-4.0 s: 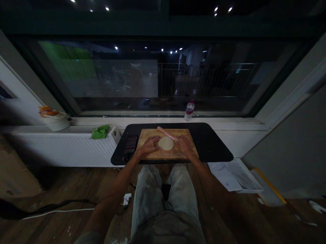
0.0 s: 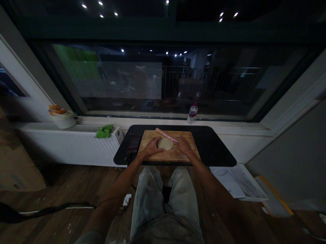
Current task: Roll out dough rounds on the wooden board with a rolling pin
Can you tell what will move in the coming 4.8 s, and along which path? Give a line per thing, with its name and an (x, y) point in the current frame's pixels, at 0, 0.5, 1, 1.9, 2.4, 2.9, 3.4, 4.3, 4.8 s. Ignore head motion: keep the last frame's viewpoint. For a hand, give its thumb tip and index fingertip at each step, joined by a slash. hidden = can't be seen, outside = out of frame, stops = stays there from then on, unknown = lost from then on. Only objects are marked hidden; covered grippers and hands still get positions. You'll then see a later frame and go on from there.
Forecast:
left hand: (164, 150)/(162, 138) (162, 149)/(161, 139) (159, 147)/(159, 140) (158, 143)/(158, 144) (158, 144)/(158, 145) (157, 145)/(158, 145) (157, 146)/(158, 144) stops

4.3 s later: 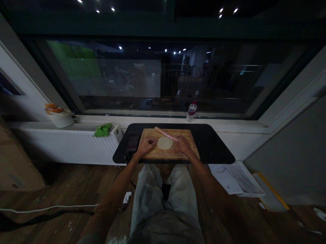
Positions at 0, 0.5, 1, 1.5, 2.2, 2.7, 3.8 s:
wooden rolling pin with red and white label: (166, 134) (166, 134) (166, 134) (164, 133) (163, 135) (166, 143) (168, 147)
left hand: (156, 143)/(158, 142) (154, 144)/(158, 144) (154, 145)/(158, 144) (154, 145)/(158, 144) (152, 141)/(155, 140) (157, 140)/(162, 133) (159, 140)/(160, 135)

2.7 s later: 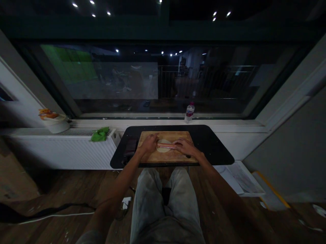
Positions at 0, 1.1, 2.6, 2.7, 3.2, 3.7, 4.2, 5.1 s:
left hand: (156, 142)/(161, 135) (159, 142)/(159, 137) (159, 139)/(158, 136) (159, 139)/(158, 136) (160, 137)/(157, 137) (160, 135)/(158, 136) (158, 132)/(156, 131) (158, 138)/(156, 136)
right hand: (175, 145)/(173, 144) (177, 144)/(177, 140) (175, 139)/(175, 136) (175, 139)/(174, 136) (174, 138)/(175, 136) (174, 135)/(174, 134) (174, 130)/(175, 133) (175, 139)/(175, 136)

